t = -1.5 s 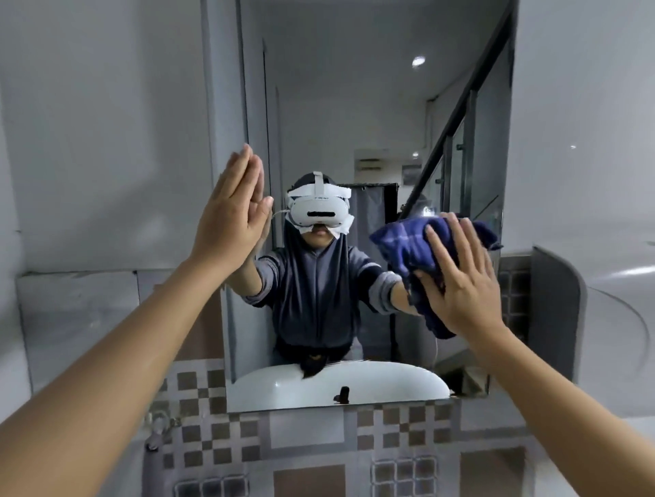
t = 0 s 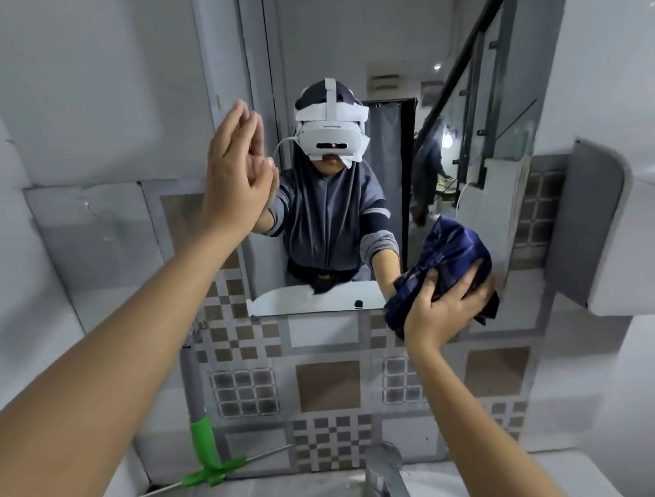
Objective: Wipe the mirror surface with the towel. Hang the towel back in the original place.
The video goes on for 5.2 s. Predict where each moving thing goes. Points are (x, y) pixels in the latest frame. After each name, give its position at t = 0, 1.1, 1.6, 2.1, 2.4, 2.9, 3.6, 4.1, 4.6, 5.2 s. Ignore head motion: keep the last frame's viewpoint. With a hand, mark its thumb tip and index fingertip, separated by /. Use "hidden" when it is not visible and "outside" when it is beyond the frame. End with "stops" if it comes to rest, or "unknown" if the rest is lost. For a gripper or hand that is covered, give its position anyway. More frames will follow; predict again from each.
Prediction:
dark blue plaid towel: (445, 272) (217, 308) (106, 408) outside (88, 442) (51, 252) (84, 257) (92, 261) (93, 258) (93, 266)
left hand: (265, 150)/(251, 110) (188, 275)/(195, 276) (104, 320)/(125, 310) outside/(8, 380) (44, 413)/(41, 386) outside (45, 215)/(52, 198) (73, 237)/(76, 210) (88, 234)/(73, 186) (75, 249)/(65, 213)
right hand: (437, 267)/(480, 259) (207, 324)/(240, 278) (120, 366)/(137, 305) (26, 402)/(28, 393) (40, 333)/(43, 328) (63, 160)/(69, 162) (97, 209)/(108, 195) (92, 234)/(101, 211) (92, 228)/(79, 180) (97, 241)/(106, 220)

